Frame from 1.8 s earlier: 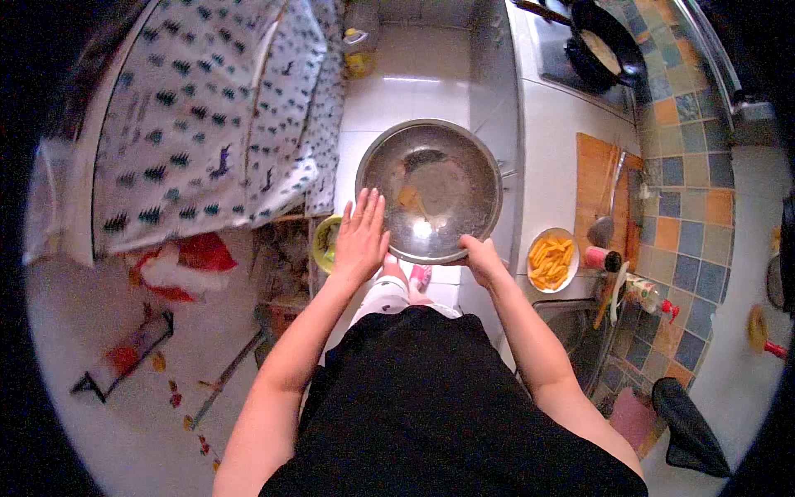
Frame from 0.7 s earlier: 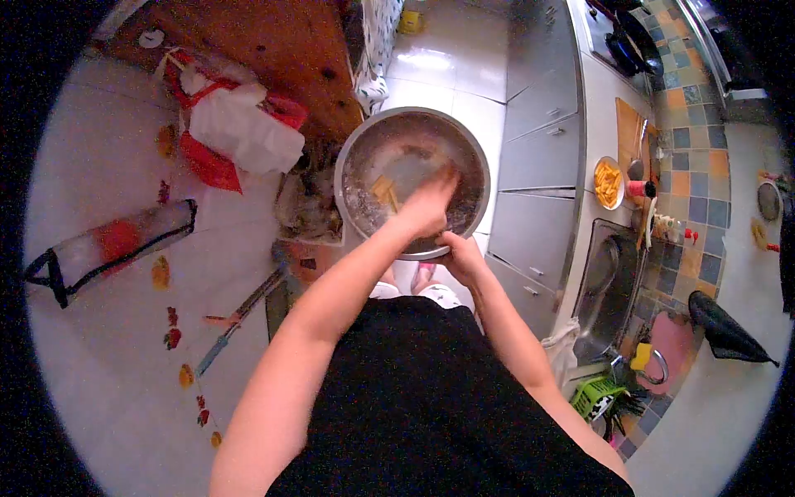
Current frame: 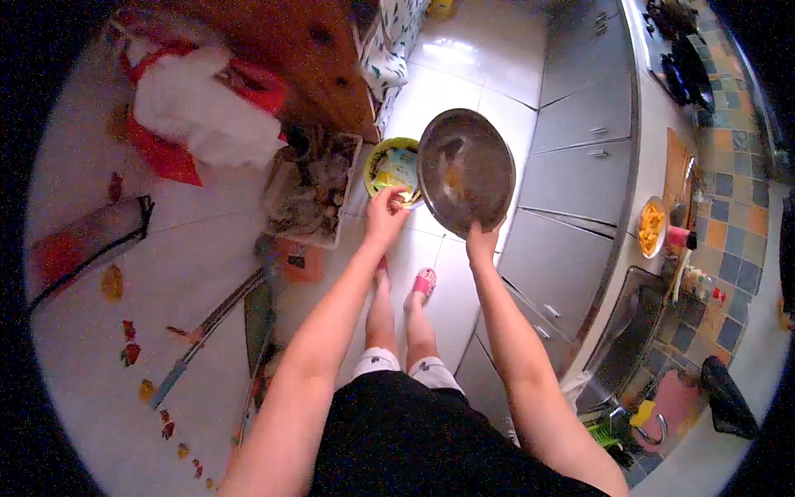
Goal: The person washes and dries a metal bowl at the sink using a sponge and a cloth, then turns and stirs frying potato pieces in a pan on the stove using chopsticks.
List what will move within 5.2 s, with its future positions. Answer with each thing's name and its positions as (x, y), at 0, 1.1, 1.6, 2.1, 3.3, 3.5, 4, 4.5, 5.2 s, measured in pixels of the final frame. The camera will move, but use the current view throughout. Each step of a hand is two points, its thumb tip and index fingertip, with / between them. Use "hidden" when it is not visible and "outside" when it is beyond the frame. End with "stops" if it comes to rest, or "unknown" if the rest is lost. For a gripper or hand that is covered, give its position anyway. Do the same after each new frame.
steel bowl: (466, 173) (407, 159) (475, 185) (611, 310) (656, 336) (662, 331) (671, 346) (685, 354) (632, 342)
steel bowl: (622, 311) (622, 311) (622, 311) (622, 311) (622, 311) (618, 317) (610, 324) (618, 347) (619, 394)
yellow potato scraps: (453, 178) (381, 163) hidden hidden hidden hidden hidden hidden hidden
left hand: (404, 213)/(404, 191) (384, 201)/(385, 177) (407, 211)/(391, 193) (559, 328)/(538, 295) (631, 330)/(626, 315) (639, 325)/(636, 310) (650, 328)/(672, 318) (672, 334)/(691, 330) (618, 329)/(624, 314)
right hand: (476, 214)/(500, 202) (435, 182)/(445, 158) (478, 229)/(474, 225) (583, 355)/(573, 356) (589, 344)/(586, 341) (593, 334)/(589, 330) (588, 328)/(584, 327) (588, 366)/(583, 365) (579, 414)/(577, 413)

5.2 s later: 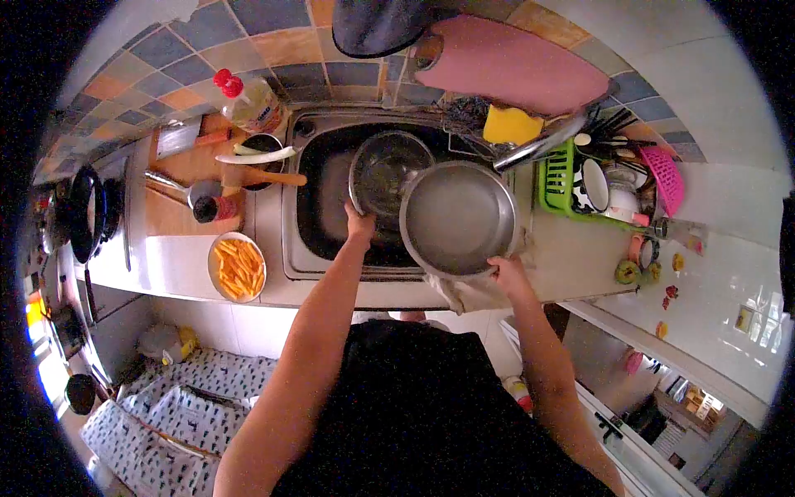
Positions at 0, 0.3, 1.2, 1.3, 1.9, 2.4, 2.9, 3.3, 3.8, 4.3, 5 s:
steel bowl: (457, 220) (457, 220) (450, 217) (450, 215) (449, 214) (415, 210) (406, 200) (400, 190) (402, 189) (384, 199) (412, 203)
left hand: (370, 215)/(353, 199) (382, 212)/(369, 201) (407, 175)/(407, 179) (407, 171)/(405, 178) (405, 187)/(398, 185) (352, 195)/(360, 196) (363, 235)/(350, 214) (357, 239)/(339, 206) (368, 237)/(353, 209) (377, 236)/(361, 205) (388, 243)/(384, 241)
right hand: (489, 262)/(491, 254) (487, 275)/(489, 265) (494, 260)/(499, 255) (495, 258)/(502, 253) (503, 248)/(505, 246) (455, 250)/(452, 249) (447, 233)/(448, 231) (434, 232)/(432, 229) (430, 235)/(437, 225) (440, 235)/(452, 204) (459, 218)/(480, 203)

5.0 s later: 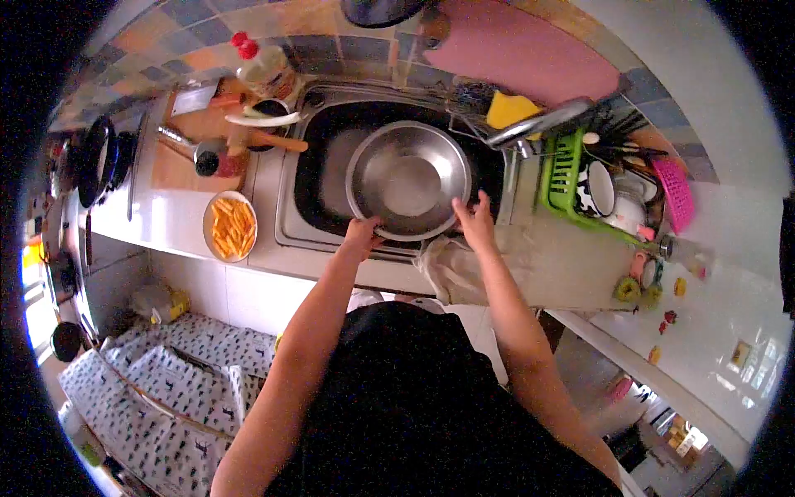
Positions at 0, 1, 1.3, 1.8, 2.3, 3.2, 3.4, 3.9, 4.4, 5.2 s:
steel bowl: (409, 180) (450, 181) (446, 181) (442, 179) (420, 169) (415, 175) (423, 184) (406, 168) (413, 182) (430, 194)
left hand: (381, 220)/(378, 218) (424, 223)/(414, 211) (420, 222)/(410, 210) (412, 224)/(401, 208) (383, 211)/(379, 206) (374, 203)/(371, 200) (378, 208)/(376, 206) (359, 195)/(356, 188) (369, 210)/(364, 206) (372, 211)/(388, 223)
right hand: (455, 202)/(479, 192) (516, 166)/(541, 153) (500, 177)/(510, 162) (429, 151)/(423, 153) (474, 169)/(478, 162) (459, 202)/(469, 197) (464, 203)/(474, 200) (449, 208)/(458, 202) (511, 167)/(529, 160) (480, 175)/(479, 175)

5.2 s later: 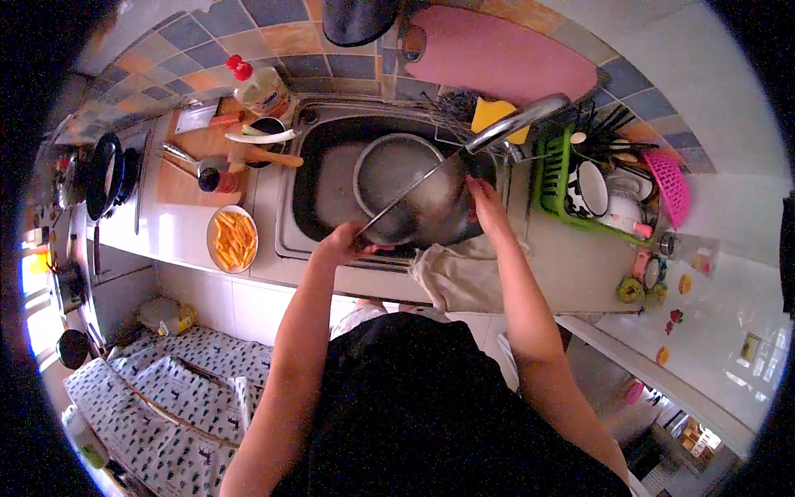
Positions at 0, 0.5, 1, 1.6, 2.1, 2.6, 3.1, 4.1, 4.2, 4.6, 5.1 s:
steel bowl: (395, 171) (395, 171) (395, 171) (395, 171) (395, 171) (395, 171) (395, 171) (401, 181) (402, 182) (407, 191) (410, 191)
steel bowl: (420, 203) (405, 207) (441, 236) (525, 269) (547, 270) stops
yellow and green sponge: (499, 119) (499, 119) (499, 119) (499, 119) (499, 119) (499, 119) (491, 117) (406, 191) (401, 192) (417, 213) (375, 188)
left hand: (365, 221)/(381, 233) (364, 222)/(381, 237) (381, 237)/(383, 233) (491, 279)/(484, 249) (512, 282)/(500, 254) (423, 229)/(419, 212) (391, 205)/(395, 187) (357, 203)/(351, 196) (362, 200)/(357, 198) (371, 200)/(360, 194) (375, 218)/(360, 197)
right hand: (468, 182)/(469, 182) (464, 200)/(459, 210) (506, 246)/(512, 238) (544, 302)/(550, 296) (542, 291)/(549, 281) (496, 193)/(499, 179) (484, 118)/(499, 100) (405, 191)/(416, 181) (405, 190)/(412, 178) (412, 208)/(410, 201) (374, 184)/(377, 183)

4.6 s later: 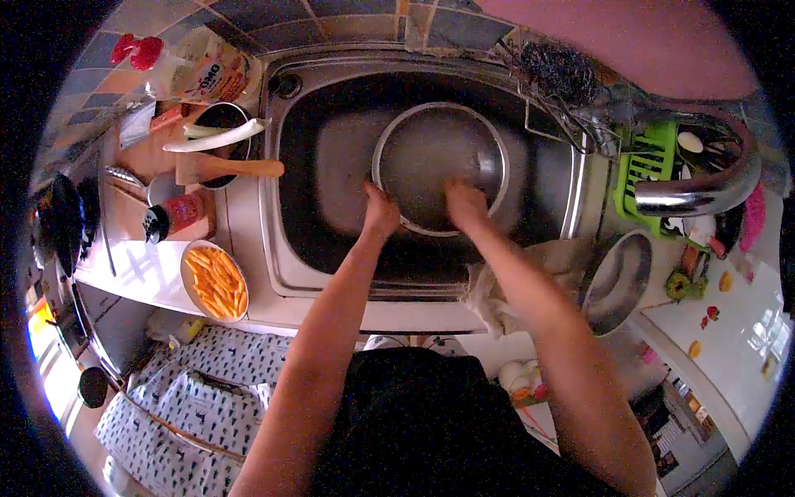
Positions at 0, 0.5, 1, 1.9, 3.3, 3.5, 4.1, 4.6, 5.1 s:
yellow and green sponge: (455, 199) (395, 167) (466, 187) (442, 185) (414, 185) (444, 180) (391, 129) (500, 152) (406, 148)
left hand: (392, 187)/(375, 176) (400, 212)/(377, 183) (395, 204)/(366, 171) (392, 203)/(365, 171) (394, 199)/(365, 170) (393, 199)/(364, 170) (394, 201)/(366, 170) stops
right hand: (451, 197)/(447, 187) (396, 166)/(398, 163) (473, 179)/(475, 177) (457, 180)/(455, 169) (426, 183)/(420, 173) (457, 175)/(456, 168) (386, 138)/(406, 128) (513, 144)/(503, 139) (398, 154)/(413, 142)

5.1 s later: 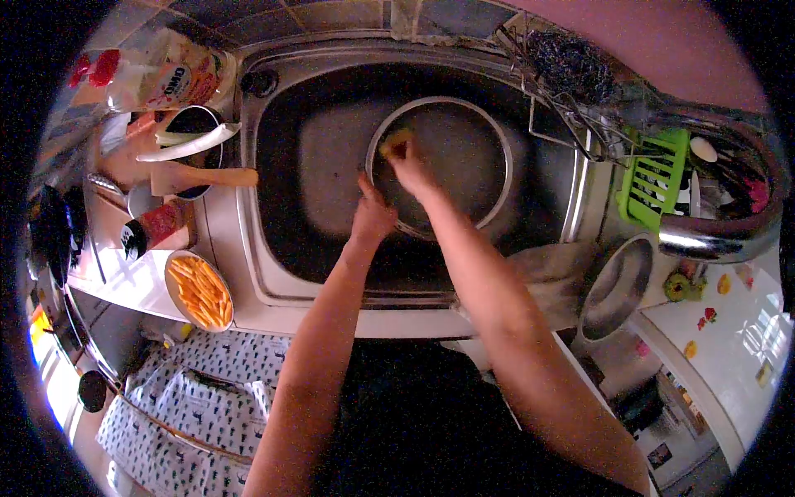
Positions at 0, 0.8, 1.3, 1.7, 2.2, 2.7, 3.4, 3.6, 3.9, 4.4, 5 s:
steel bowl: (439, 168) (439, 166) (430, 171) (430, 171) (430, 171) (430, 168) (419, 162) (411, 158) (421, 165) (411, 177) (393, 172)
yellow and green sponge: (396, 143) (399, 167) (458, 190) (441, 217) (453, 222) (498, 201) (469, 224) (486, 230) (501, 242) (482, 252) (477, 246)
left hand: (386, 204)/(359, 170) (385, 203)/(355, 168) (426, 206)/(422, 198) (436, 204)/(426, 185) (449, 201)/(447, 190) (381, 201)/(366, 195) (371, 207)/(361, 192) (367, 201)/(361, 191) (378, 214)/(374, 203) (361, 235)/(353, 217) (325, 246)/(315, 211)
right hand: (387, 150)/(404, 137) (406, 175)/(405, 159) (473, 198)/(459, 196) (453, 205)/(461, 195) (457, 190)/(457, 198) (500, 182)/(501, 176) (466, 190)/(470, 189) (481, 187)/(488, 187) (495, 197)/(496, 193) (473, 215)/(484, 209) (469, 202)/(475, 196)

